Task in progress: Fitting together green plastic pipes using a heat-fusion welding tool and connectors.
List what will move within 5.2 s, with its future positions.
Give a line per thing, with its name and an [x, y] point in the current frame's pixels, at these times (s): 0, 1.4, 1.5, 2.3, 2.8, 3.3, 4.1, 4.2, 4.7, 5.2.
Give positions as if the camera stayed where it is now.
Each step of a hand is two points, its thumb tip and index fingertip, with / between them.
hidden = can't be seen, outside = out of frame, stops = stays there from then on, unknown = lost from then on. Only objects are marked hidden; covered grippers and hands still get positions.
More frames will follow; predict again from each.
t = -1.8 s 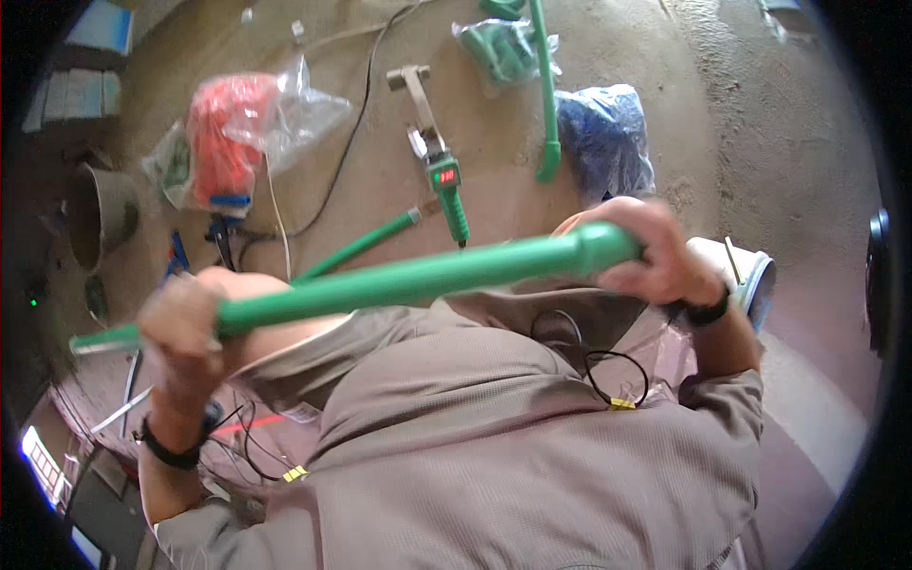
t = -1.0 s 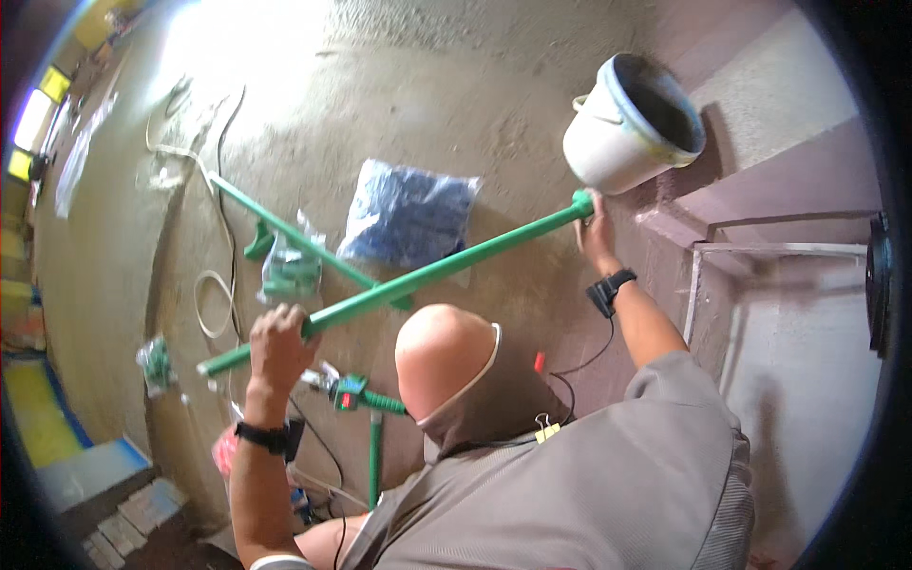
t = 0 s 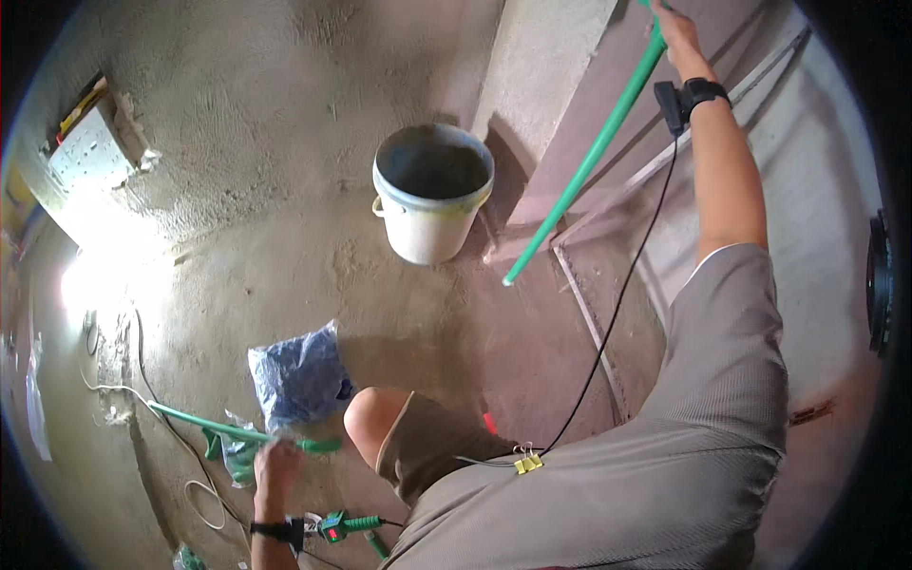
green pipe with elbow fitting: [593, 157] [597, 96] [591, 87] [315, 412] [341, 440] [253, 524] [296, 308] [290, 320] [279, 353] [279, 353]
long straight green pipe: [382, 549] [382, 549] [382, 549] [382, 549] [382, 549] [382, 549] outside outside outside outside
left hand: [295, 449]/[293, 447] [358, 470]/[352, 467] [355, 471]/[349, 467] [324, 531]/[304, 540] [360, 550]/[344, 562] outside [395, 524]/[390, 524] [390, 522]/[381, 518] [294, 553]/[281, 551] outside/[275, 567]
right hand: [649, 4]/[650, 15] outside outside [405, 62]/[356, 104] [349, 203]/[339, 241] [309, 293]/[309, 345] [362, 263]/[350, 276] [331, 266]/[321, 280] [198, 374]/[200, 377] [249, 565]/[251, 556]

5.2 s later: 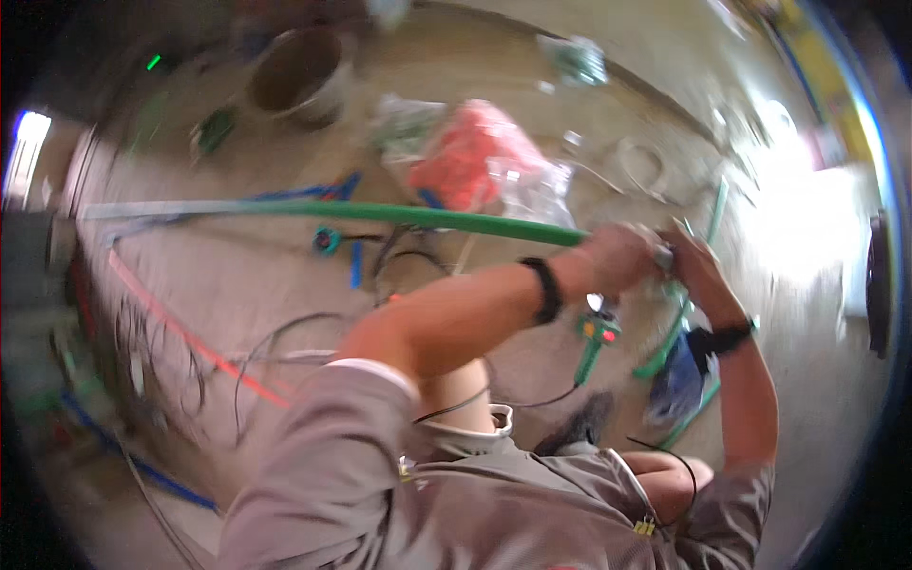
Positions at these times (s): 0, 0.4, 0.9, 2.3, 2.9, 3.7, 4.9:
green pipe with elbow fitting: [684, 311] [684, 311] [684, 311] [862, 280] [810, 228] [788, 207] [807, 227]
long straight green pipe: [370, 211] [452, 247] [373, 236] [390, 220] [403, 239] [347, 255] [347, 255]
left hand: [637, 269]/[642, 255] [641, 294]/[618, 272] [549, 251]/[532, 247] [573, 245]/[563, 230] [560, 282]/[559, 268] [679, 328]/[712, 278] [711, 302]/[743, 251]
right hand: [674, 239]/[659, 232] [642, 271]/[643, 262] [679, 368]/[673, 374] [815, 277]/[817, 270] [788, 298]/[752, 253] [736, 260]/[717, 243] [749, 239]/[727, 204]

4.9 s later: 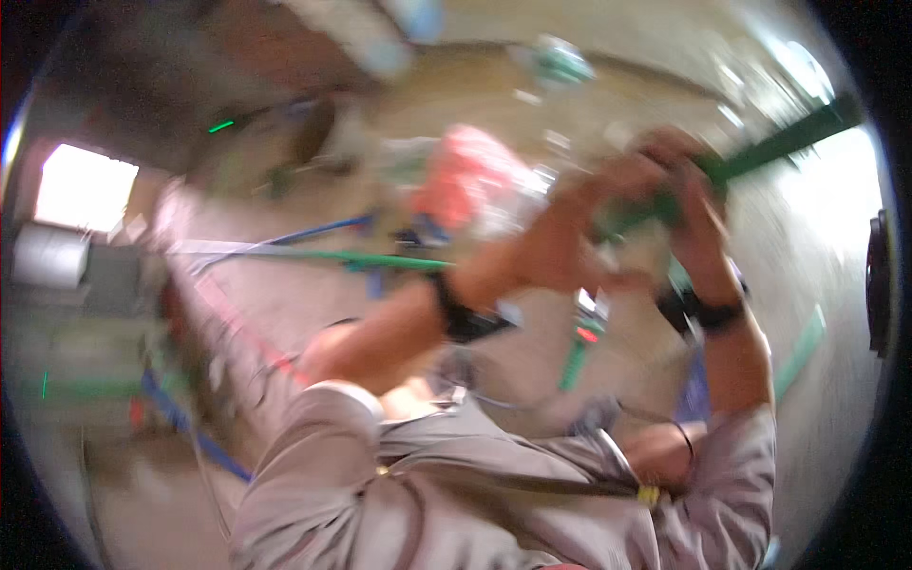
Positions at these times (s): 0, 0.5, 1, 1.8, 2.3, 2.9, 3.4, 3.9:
green pipe with elbow fitting: [791, 138] [794, 208] [709, 185] [705, 175] [731, 156] [722, 206] [742, 235] [712, 235]
long straight green pipe: [335, 256] [390, 250] [420, 222] [421, 224] [392, 244] [380, 278] [386, 287] [378, 297]
green-handled pipe welding tool: [589, 321] [589, 321] [589, 321] [599, 324] [584, 343] [573, 365] [571, 371] [566, 378]
left hand: [637, 266]/[646, 184] [532, 285]/[533, 272] [564, 239]/[560, 232] [570, 248]/[567, 241] [570, 286]/[565, 278] [537, 329]/[524, 317] [530, 342]/[513, 327] [522, 352]/[505, 334]
right hand: [681, 174]/[648, 144] [727, 234]/[718, 249] [671, 250]/[673, 256] [660, 238]/[664, 243] [667, 269]/[672, 273] [646, 308]/[650, 304] [648, 324]/[653, 328] [638, 325]/[646, 328]

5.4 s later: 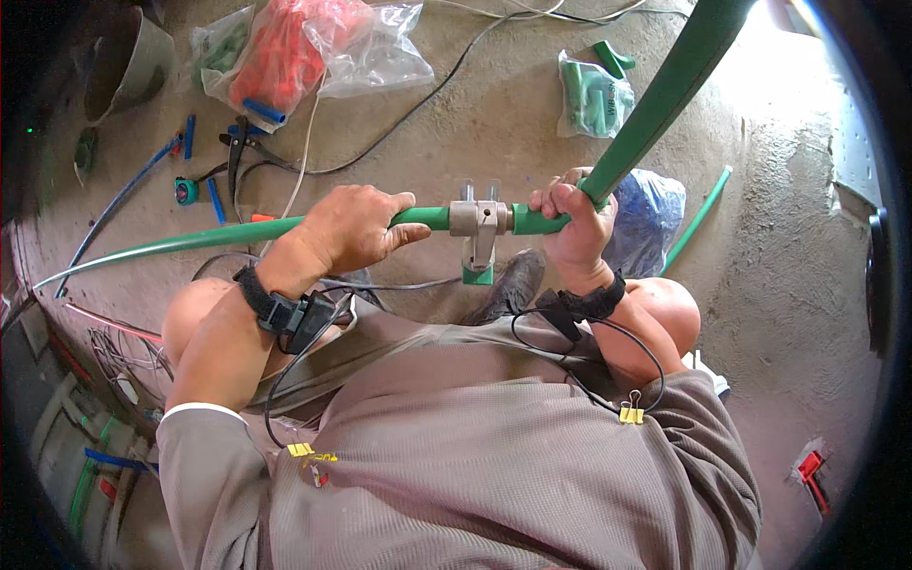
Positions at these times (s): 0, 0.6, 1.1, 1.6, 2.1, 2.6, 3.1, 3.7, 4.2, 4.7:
green pipe with elbow fitting: [681, 74] [682, 74] [670, 78] [619, 67] [649, 70] [655, 75] [616, 79] [676, 66] [653, 62] [613, 101]
long straight green pipe: [228, 235] [207, 238] [221, 237] [226, 237] [226, 232] [227, 232] [229, 232] [226, 231] [215, 238] [235, 234]
left hand: [429, 234]/[396, 217] [408, 227]/[371, 230] [398, 243]/[352, 235] [404, 243]/[356, 235] [409, 242]/[357, 232] [412, 242]/[358, 232] [413, 243]/[359, 230] [420, 237]/[368, 222] [419, 241]/[368, 238] [418, 247]/[375, 237]
right hand: [564, 187]/[566, 187] [549, 188]/[554, 187] [565, 190]/[572, 195] [565, 172]/[570, 182] [571, 181]/[578, 183] [573, 185]/[577, 189] [562, 175]/[570, 184] [578, 182]/[585, 191] [570, 187]/[576, 187] [566, 184]/[567, 188]

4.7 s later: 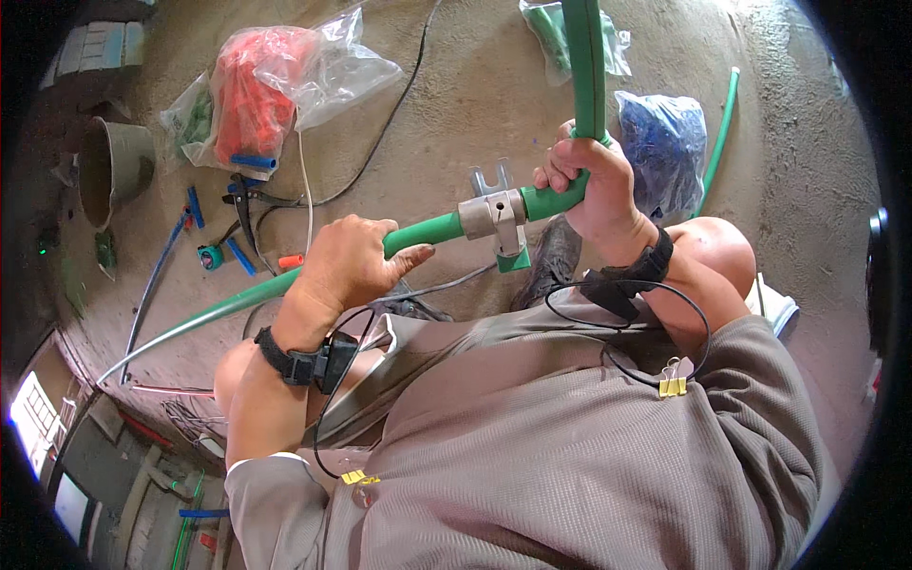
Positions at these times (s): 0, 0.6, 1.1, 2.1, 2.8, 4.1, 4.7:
green pipe with elbow fitting: [583, 36] [569, 35] [595, 20] outside outside outside outside
left hand: [433, 254]/[391, 254] [434, 255]/[390, 252] [435, 253]/[389, 255] [450, 250]/[398, 253] stops
right hand: [564, 143]/[568, 146] [559, 133]/[560, 139] [569, 139]/[578, 150] [587, 131]/[600, 146] [587, 130]/[600, 146] [585, 130]/[595, 143] [583, 129]/[591, 144]

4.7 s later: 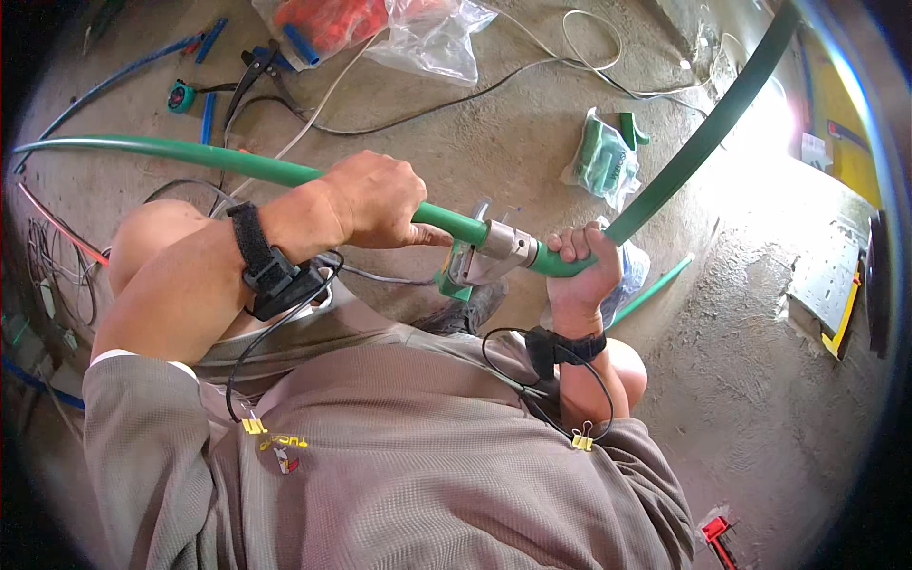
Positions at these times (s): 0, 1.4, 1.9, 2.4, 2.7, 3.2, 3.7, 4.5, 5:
green pipe with elbow fitting: [712, 128] [699, 132] [651, 134] [651, 145] [490, 32] [451, 40] [549, 55] [779, 263] [740, 209]
long straight green pipe: [228, 160] [235, 154] [228, 148] [228, 63] [234, 54] [237, 58] [241, 19] [143, 210] [166, 213]
green-handled pipe welding tool: [467, 268] [474, 265] [511, 278] [497, 221] [510, 194] [501, 201] [517, 205] stops
left hand: [443, 247]/[389, 219] [439, 245]/[385, 214] [440, 241]/[384, 212] [468, 118]/[422, 109] [479, 99]/[432, 98] [461, 109]/[434, 98] [448, 52]/[436, 36] [362, 264]/[372, 231] [377, 279]/[387, 232]
right hand: [597, 230]/[593, 243] [591, 225]/[590, 234] [583, 208]/[579, 225] [538, 237]/[529, 243] [463, 229]/[468, 234] [451, 227]/[460, 232] [477, 211]/[478, 219] [638, 313]/[643, 293] [624, 277]/[613, 261]

